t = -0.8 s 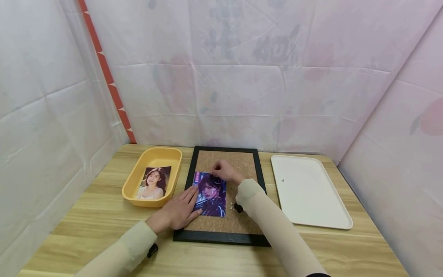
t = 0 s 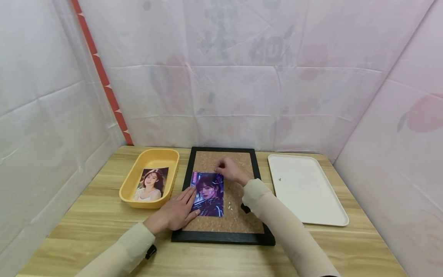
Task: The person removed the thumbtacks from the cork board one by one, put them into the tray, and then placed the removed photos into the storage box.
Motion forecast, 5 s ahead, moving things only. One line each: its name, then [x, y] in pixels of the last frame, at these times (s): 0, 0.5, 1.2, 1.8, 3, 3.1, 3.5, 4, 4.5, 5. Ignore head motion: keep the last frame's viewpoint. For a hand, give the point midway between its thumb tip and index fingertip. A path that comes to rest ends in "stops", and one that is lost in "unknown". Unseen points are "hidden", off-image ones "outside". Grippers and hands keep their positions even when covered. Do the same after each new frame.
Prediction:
small metal thumbtack: [215, 171] [216, 171] [217, 171] [220, 171] [224, 171] [225, 171] [227, 172] [229, 173] [232, 173] [235, 174]
right hand: [219, 171] [220, 171] [221, 171] [224, 171] [228, 171] [229, 172] [231, 173] [233, 173] [237, 174] [239, 174]

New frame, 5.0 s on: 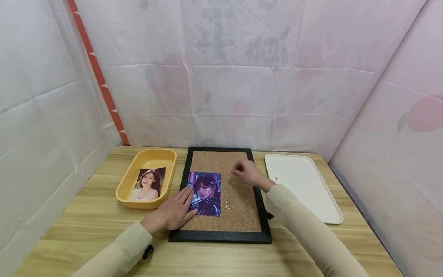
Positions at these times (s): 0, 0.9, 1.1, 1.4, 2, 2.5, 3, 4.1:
small metal thumbtack: [232, 173] [238, 172] [241, 172] [243, 172] [249, 173] [253, 174] [260, 175] [274, 181]
right hand: [236, 173] [243, 173] [246, 174] [248, 174] [254, 174] [260, 175] [266, 177] [279, 182]

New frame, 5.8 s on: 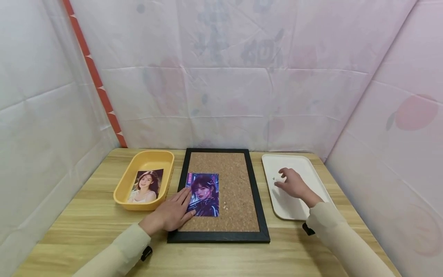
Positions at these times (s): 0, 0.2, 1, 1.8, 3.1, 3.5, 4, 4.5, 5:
right hand: [283, 180] [280, 176] [263, 175] [249, 174] [233, 176] [230, 177] [224, 179] [222, 180] [221, 185]

